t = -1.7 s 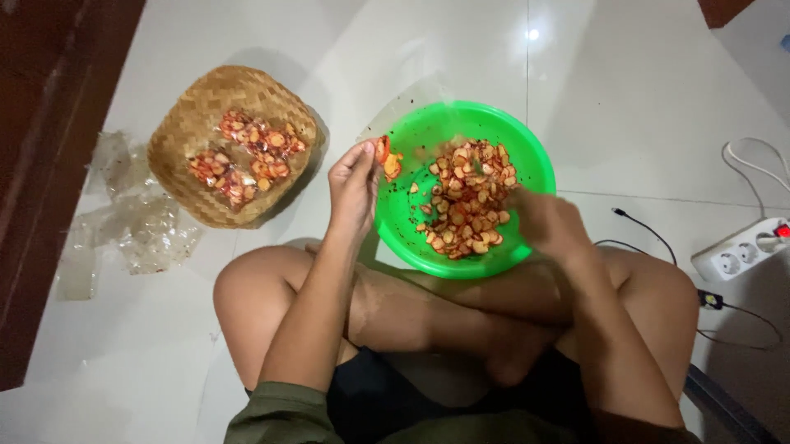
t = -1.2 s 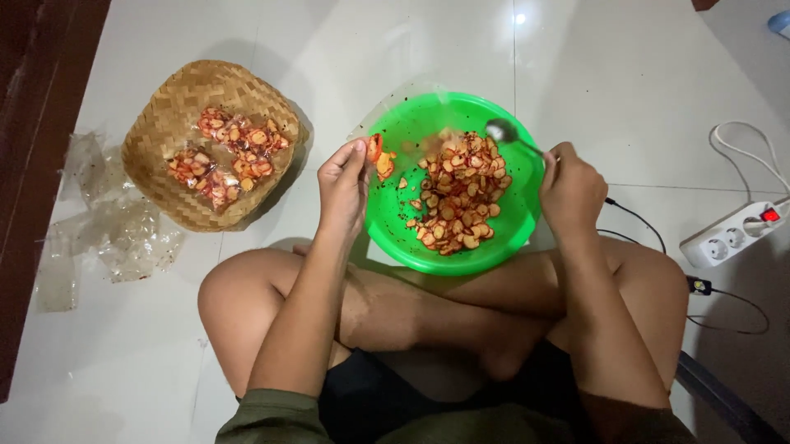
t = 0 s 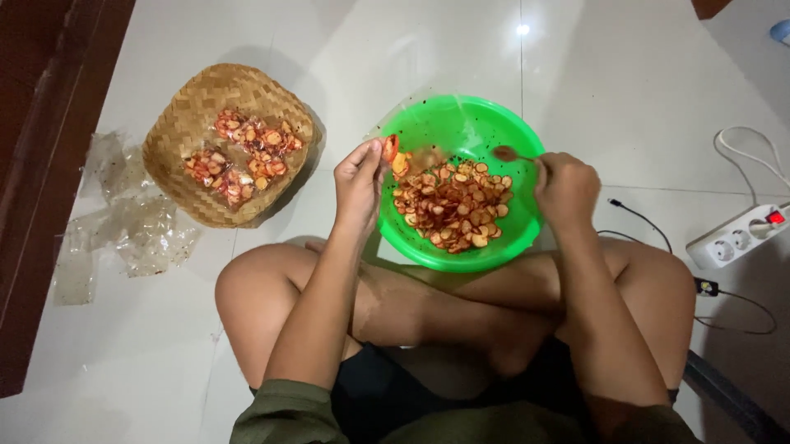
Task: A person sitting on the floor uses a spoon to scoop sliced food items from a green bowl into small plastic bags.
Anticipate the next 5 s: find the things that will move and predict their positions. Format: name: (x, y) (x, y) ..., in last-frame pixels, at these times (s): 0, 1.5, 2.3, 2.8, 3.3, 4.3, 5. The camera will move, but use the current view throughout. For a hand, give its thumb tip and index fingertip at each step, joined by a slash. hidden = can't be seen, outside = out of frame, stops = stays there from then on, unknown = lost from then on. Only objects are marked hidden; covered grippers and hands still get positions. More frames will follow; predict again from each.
metal spoon: (521, 157) hidden (479, 192) (494, 191) (536, 161) (512, 179) (485, 178)
small clear plastic bag: (410, 138) (419, 161) (427, 150) (435, 163) (438, 170) (433, 177) (438, 185)
left hand: (377, 148)/(382, 142) (379, 167)/(381, 163) (384, 161)/(389, 157) (388, 169)/(395, 164) (393, 173)/(400, 167) (393, 167)/(395, 173) (401, 169)/(401, 173)
right hand: (542, 167)/(537, 167) (506, 202)/(512, 218) (504, 180)/(493, 187) (537, 173)/(522, 180) (580, 163)/(564, 160) (567, 164)/(552, 167) (538, 165)/(525, 168)

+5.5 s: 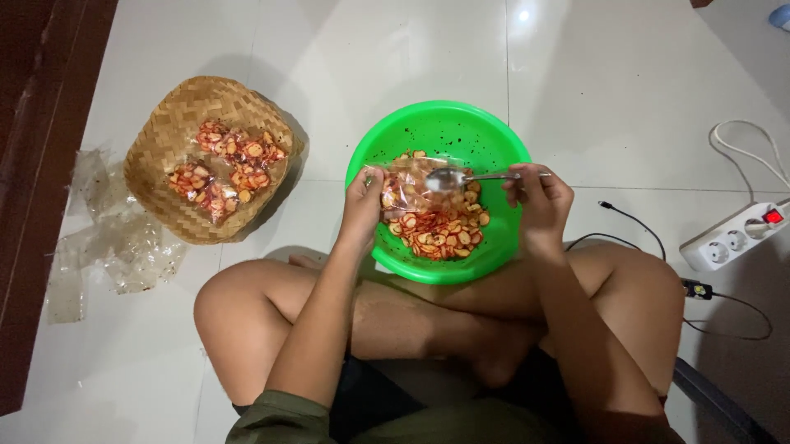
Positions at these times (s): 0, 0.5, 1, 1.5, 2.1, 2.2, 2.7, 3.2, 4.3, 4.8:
metal spoon: (475, 178) (459, 186) (456, 174) (463, 176) (465, 178) (467, 178) (474, 174) (461, 206) (500, 174) (463, 204)
small clear plastic bag: (420, 186) (425, 183) (427, 189) (427, 189) (426, 187) (425, 187) (423, 187) (411, 179) (411, 179) (404, 179)
left hand: (375, 170)/(382, 174) (379, 169)/(391, 174) (382, 164)/(400, 176) (384, 165)/(393, 180) (383, 164)/(390, 178) (386, 166)/(392, 181) (389, 172)/(390, 182) (373, 164)/(378, 176) (374, 167)/(379, 177) (366, 161)/(373, 172)
right hand: (528, 168)/(513, 170) (514, 168)/(499, 172) (510, 171)/(492, 173) (516, 168)/(503, 174) (518, 167)/(506, 177) (518, 167)/(506, 178) (521, 166)/(511, 175) (474, 190)/(466, 199) (547, 163)/(529, 169) (473, 190)/(464, 202)

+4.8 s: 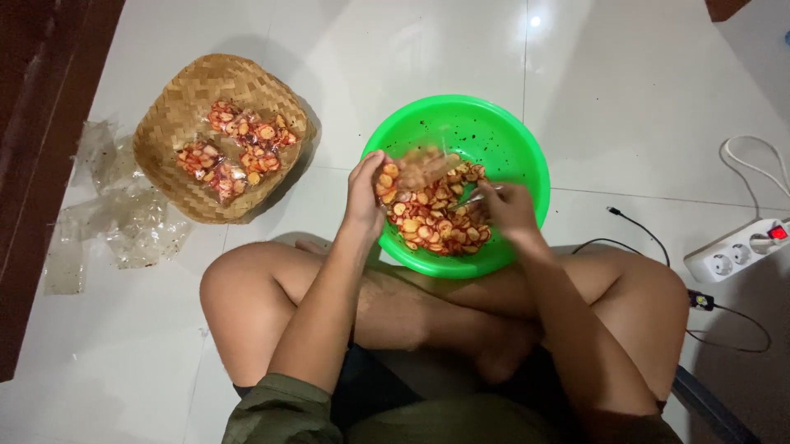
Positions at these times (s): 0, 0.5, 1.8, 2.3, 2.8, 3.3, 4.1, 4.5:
metal spoon: (473, 200) (521, 169) (469, 194) (501, 163) (488, 171) (462, 206) (507, 165) (509, 173)
left hand: (379, 151)/(385, 162) (386, 160)/(387, 171) (379, 152)/(382, 164) (388, 158)/(389, 169) (392, 146)/(404, 159) (381, 149)/(388, 158) (395, 162)/(397, 171) (370, 146)/(387, 155)
right hand: (484, 185)/(474, 198) (565, 160)/(546, 164) (501, 175)/(485, 183) (547, 158)/(528, 158) (510, 170)/(498, 183) (481, 188)/(472, 196) (553, 164)/(536, 162) (552, 166)/(535, 169)

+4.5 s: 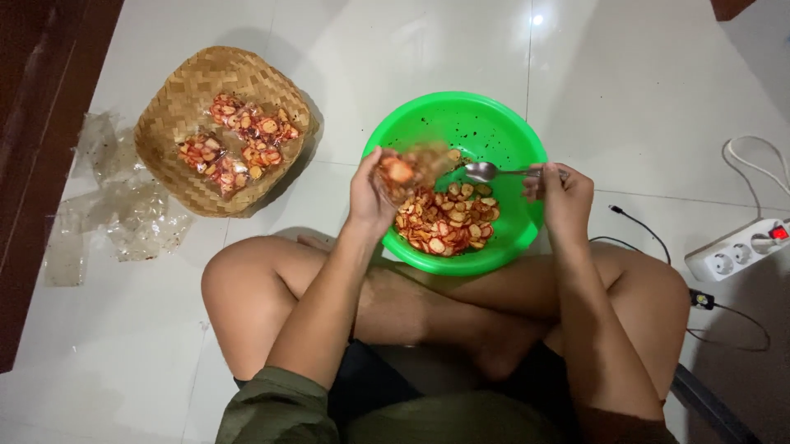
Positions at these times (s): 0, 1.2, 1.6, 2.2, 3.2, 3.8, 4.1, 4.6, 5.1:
metal spoon: (510, 173) (493, 177) (506, 164) (506, 168) (480, 192) (464, 198) (462, 190) (486, 178) (506, 158)
left hand: (371, 143)/(388, 152) (371, 150)/(376, 160) (388, 154)/(391, 165) (389, 141)/(404, 148) (399, 161)/(396, 163) (391, 160)/(391, 160) (388, 157)/(385, 159) (398, 156)/(399, 164) (383, 145)/(392, 155)
right hand: (553, 166)/(536, 169) (536, 167)/(516, 171) (549, 157)/(529, 160) (555, 162)/(535, 164) (501, 176)/(485, 183) (479, 183)/(467, 191) (491, 178)/(475, 185) (526, 163)/(506, 170) (560, 154)/(538, 157)

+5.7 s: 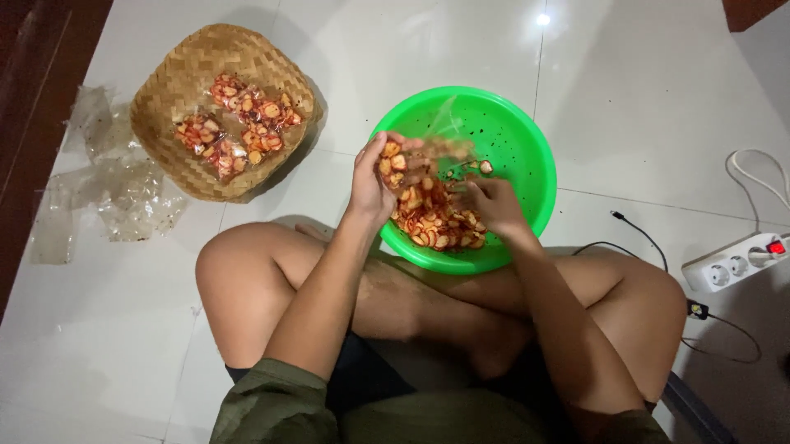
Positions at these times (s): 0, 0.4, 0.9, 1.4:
metal spoon: (459, 187) (462, 207) (445, 206) (450, 210)
right hand: (473, 182)/(460, 188) (468, 206)/(464, 211) (451, 207)/(456, 213) (455, 216)/(455, 214)

